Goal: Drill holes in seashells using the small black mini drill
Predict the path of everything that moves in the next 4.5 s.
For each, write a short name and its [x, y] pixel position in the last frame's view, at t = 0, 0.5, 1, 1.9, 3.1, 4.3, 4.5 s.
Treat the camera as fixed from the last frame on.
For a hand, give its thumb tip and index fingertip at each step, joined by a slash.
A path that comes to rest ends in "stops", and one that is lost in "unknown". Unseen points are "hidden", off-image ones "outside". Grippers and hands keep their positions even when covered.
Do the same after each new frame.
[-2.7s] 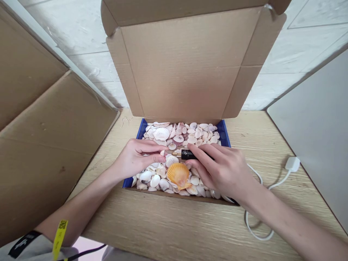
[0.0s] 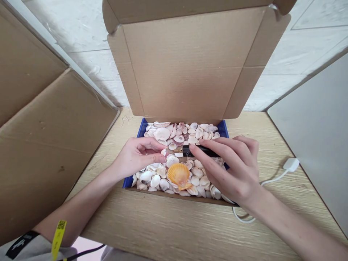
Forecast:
small black mini drill: [196, 151] [191, 153] [195, 152] [195, 153] [186, 157] stops
right hand: [202, 156]/[194, 149] [192, 159]/[192, 147] [198, 157]/[191, 149] [199, 158]/[191, 148] [187, 164]/[186, 149] stops

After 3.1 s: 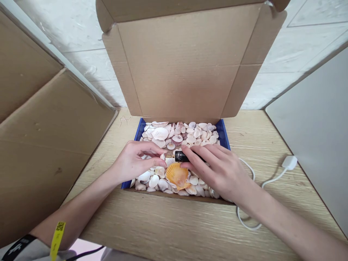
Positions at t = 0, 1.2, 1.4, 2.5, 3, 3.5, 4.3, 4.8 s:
small black mini drill: [184, 157] [185, 157] [185, 156] [183, 157] [188, 152] [189, 150] [194, 149] [190, 150]
small white seashell: [163, 157] [162, 153] [163, 151] [163, 155] [159, 146] [158, 145] [160, 151] [160, 152]
left hand: [166, 163]/[167, 156] [166, 159]/[167, 152] [167, 157]/[169, 147] [167, 162]/[173, 151] [164, 150]/[166, 144] [162, 147]/[165, 141] [167, 156]/[165, 152] [166, 156]/[165, 152]
right hand: [185, 164]/[184, 149] [185, 167]/[185, 150] [185, 166]/[186, 148] [184, 168]/[183, 151] [187, 159]/[188, 146] [189, 157]/[190, 145] [197, 154]/[191, 146] [189, 156]/[188, 144]

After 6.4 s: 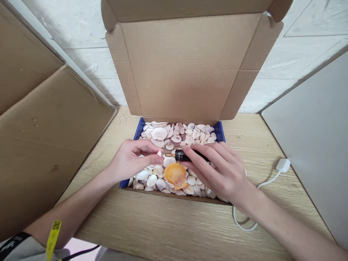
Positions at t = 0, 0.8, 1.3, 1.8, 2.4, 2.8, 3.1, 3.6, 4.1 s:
left hand: [164, 159]/[162, 156] [164, 163]/[166, 159] [163, 161]/[167, 160] [163, 159]/[168, 157] [159, 155]/[170, 154] stops
right hand: [186, 162]/[186, 150] [179, 169]/[181, 152] [181, 166]/[181, 152] stops

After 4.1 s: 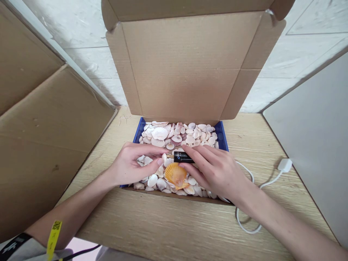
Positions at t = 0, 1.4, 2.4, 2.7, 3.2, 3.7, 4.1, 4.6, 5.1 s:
small black mini drill: [183, 157] [183, 157] [185, 154] [187, 152] [189, 150] [189, 150] [189, 149] [202, 141] [203, 140]
small white seashell: [164, 157] [164, 157] [162, 150] [160, 147] [159, 145] [159, 144] [159, 145] hidden hidden
left hand: [160, 159]/[169, 153] [162, 160]/[170, 154] [160, 156]/[167, 148] [160, 151]/[165, 144] [161, 149]/[164, 142] [159, 147]/[164, 138] [157, 146]/[163, 138] [159, 146]/[163, 141] [155, 149]/[166, 155]
right hand: [183, 165]/[184, 147] [184, 165]/[184, 147] [186, 160]/[187, 146] [188, 158]/[188, 146] [188, 156]/[190, 143] [187, 156]/[191, 143] [188, 156]/[191, 143] [196, 146]/[198, 135] [198, 143]/[199, 133]

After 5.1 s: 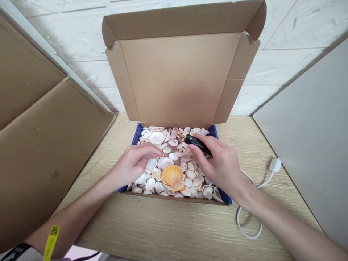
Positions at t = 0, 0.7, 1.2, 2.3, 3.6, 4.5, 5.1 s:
small black mini drill: [196, 144] [194, 141] [196, 136] [197, 138] [202, 137] stops
pink mottled seashell: hidden hidden hidden [172, 133] [171, 125] [176, 130] [176, 134]
left hand: [152, 153]/[162, 159] [150, 153]/[159, 160] [150, 155]/[157, 166] [176, 135]/[175, 134] [175, 123]/[178, 118] [178, 125]/[181, 124] [180, 130]/[183, 129]
right hand: [192, 146]/[193, 137] [196, 144]/[192, 135] [206, 145]/[193, 128] [204, 144]/[195, 130] [200, 139]/[199, 128] [200, 141]/[199, 129] [203, 140]/[198, 129]

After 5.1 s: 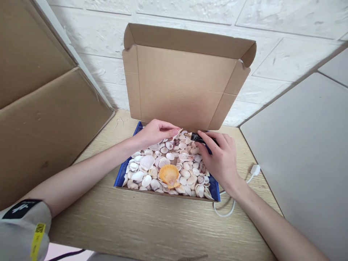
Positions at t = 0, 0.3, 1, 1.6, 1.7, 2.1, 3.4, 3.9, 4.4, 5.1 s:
small black mini drill: [200, 139] [199, 140] [200, 140] [196, 143] [196, 142] [198, 143] [194, 144] [199, 142] stops
left hand: [181, 131]/[183, 131] [182, 132]/[178, 142] [181, 139]/[183, 141] [181, 142]/[185, 133] [182, 142]/[186, 135] [183, 145]/[186, 141] [183, 149]/[188, 133] [180, 131]/[181, 123] [180, 133]/[183, 126] [181, 136]/[184, 127]
right hand: [200, 142]/[197, 132] [199, 143]/[197, 133] [200, 144]/[196, 135] [195, 146]/[195, 137] [195, 146]/[196, 136] [197, 147]/[196, 137] [191, 147]/[193, 137] [195, 144]/[197, 136] stops

